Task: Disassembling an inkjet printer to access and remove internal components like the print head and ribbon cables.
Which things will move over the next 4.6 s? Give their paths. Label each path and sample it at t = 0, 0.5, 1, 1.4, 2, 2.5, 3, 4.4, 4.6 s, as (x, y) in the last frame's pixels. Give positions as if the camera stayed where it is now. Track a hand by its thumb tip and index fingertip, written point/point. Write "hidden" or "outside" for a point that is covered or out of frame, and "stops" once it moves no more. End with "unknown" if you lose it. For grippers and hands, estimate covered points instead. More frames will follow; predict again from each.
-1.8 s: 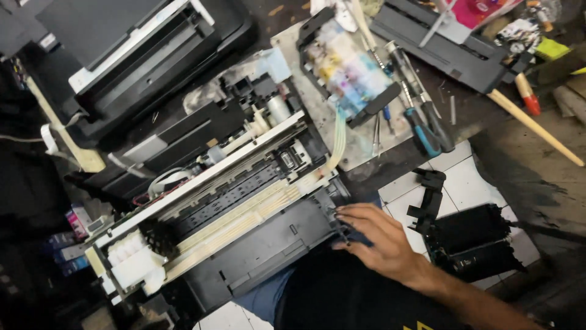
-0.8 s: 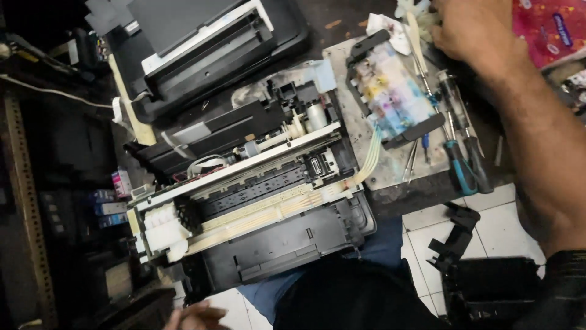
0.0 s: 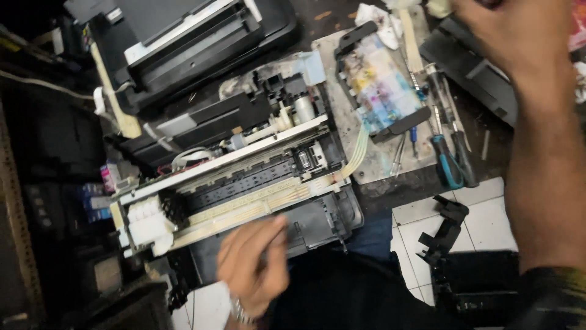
cream plastic print head part: (440, 8) (348, 128) (344, 139) (346, 143) (370, 159) (356, 151) (341, 147) (392, 179) (390, 180)
crumpled white tissue: (379, 23) (379, 23) (379, 23) (379, 23) (379, 23) (379, 19) outside (414, 202) (407, 194)
left hand: (279, 230)/(284, 220) (308, 140)/(319, 99) (309, 142)/(329, 114) (316, 144)/(338, 122) (355, 166)/(363, 137) (337, 147)/(349, 127) (311, 142)/(333, 127) (377, 164)/(399, 156) (375, 166)/(397, 158)
right hand: outside (345, 146)/(373, 128) (337, 162)/(381, 136) (447, 147)/(453, 159) (581, 80)/outside (384, 46)/(385, 20) outside (393, 193)/(401, 189) (393, 195)/(403, 184)

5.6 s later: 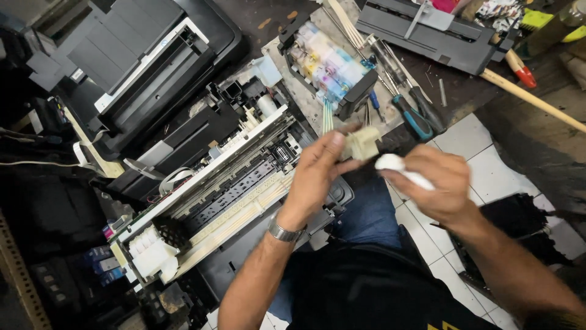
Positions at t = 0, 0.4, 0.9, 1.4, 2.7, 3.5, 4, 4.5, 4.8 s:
cream plastic print head part: (361, 144) (356, 144) (379, 147) (386, 150) (389, 153) (367, 150) (365, 150) (373, 151) (364, 144)
crumpled white tissue: (401, 170) (421, 151) (402, 174) (417, 171) (405, 156) (423, 139) (376, 150) (389, 156) (404, 150)
left hand: (341, 140)/(357, 129) (330, 138)/(352, 130) (361, 147)/(371, 127) (384, 172)/(376, 122) (386, 177)/(382, 131) (348, 153)/(355, 124) (351, 152)/(363, 130) (367, 163)/(371, 136) (347, 148)/(360, 131)
right hand: (386, 170)/(392, 166) (418, 164)/(420, 156) (372, 162)/(377, 159) (403, 157)/(401, 172) (406, 153)/(410, 144) (436, 149)/(436, 141) (381, 151)/(379, 145) (383, 143)/(387, 140) (411, 130)/(414, 117)

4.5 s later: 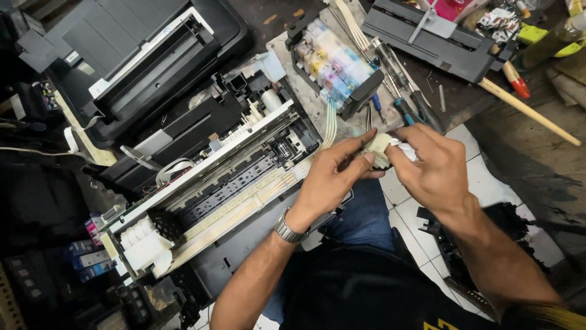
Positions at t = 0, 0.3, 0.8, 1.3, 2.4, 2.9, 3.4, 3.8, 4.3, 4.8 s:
cream plastic print head part: (380, 149) (370, 143) (366, 148) (366, 149) (366, 142) (370, 142) (368, 133) (366, 133) (351, 126) (357, 137)
crumpled white tissue: (405, 150) (426, 143) (406, 138) (389, 133) (400, 131) (401, 139) (392, 151) (409, 144) (373, 140) (384, 145)
left hand: (374, 161)/(377, 134) (353, 146)/(366, 130) (344, 136)/(367, 132) (348, 139)/(370, 138) (351, 142)/(368, 127) (356, 147)/(367, 123) (364, 147)/(365, 119) (354, 137)/(357, 116) (349, 137)/(345, 115) (353, 139)/(350, 123)
right hand: (388, 142)/(392, 140) (417, 130)/(421, 118) (392, 157)/(384, 136) (381, 147)/(381, 125) (379, 126)/(388, 115) (386, 140)/(394, 125) (372, 148)/(382, 143) (394, 143)/(406, 137) (356, 141)/(365, 132) (365, 140)/(382, 136)

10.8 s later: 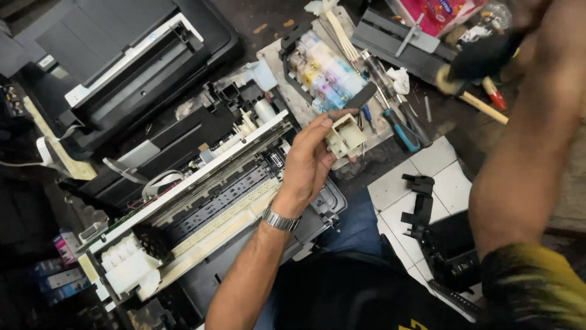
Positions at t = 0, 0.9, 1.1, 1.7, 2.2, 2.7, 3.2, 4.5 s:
cream plastic print head part: (345, 137) (371, 133) (391, 135) (443, 153) (440, 141) (439, 140) (435, 138) (428, 139)
black rubber air blower with metal nozzle: hidden (472, 106) (501, 116) (438, 233) (432, 224) (427, 223) (425, 225) (434, 226)
left hand: (329, 122)/(352, 111) (354, 130)/(370, 108) (376, 133)/(393, 110) (435, 145)/(455, 134) (435, 129)/(446, 114) (435, 122)/(441, 110) (432, 120)/(437, 110) (424, 157)/(445, 118)

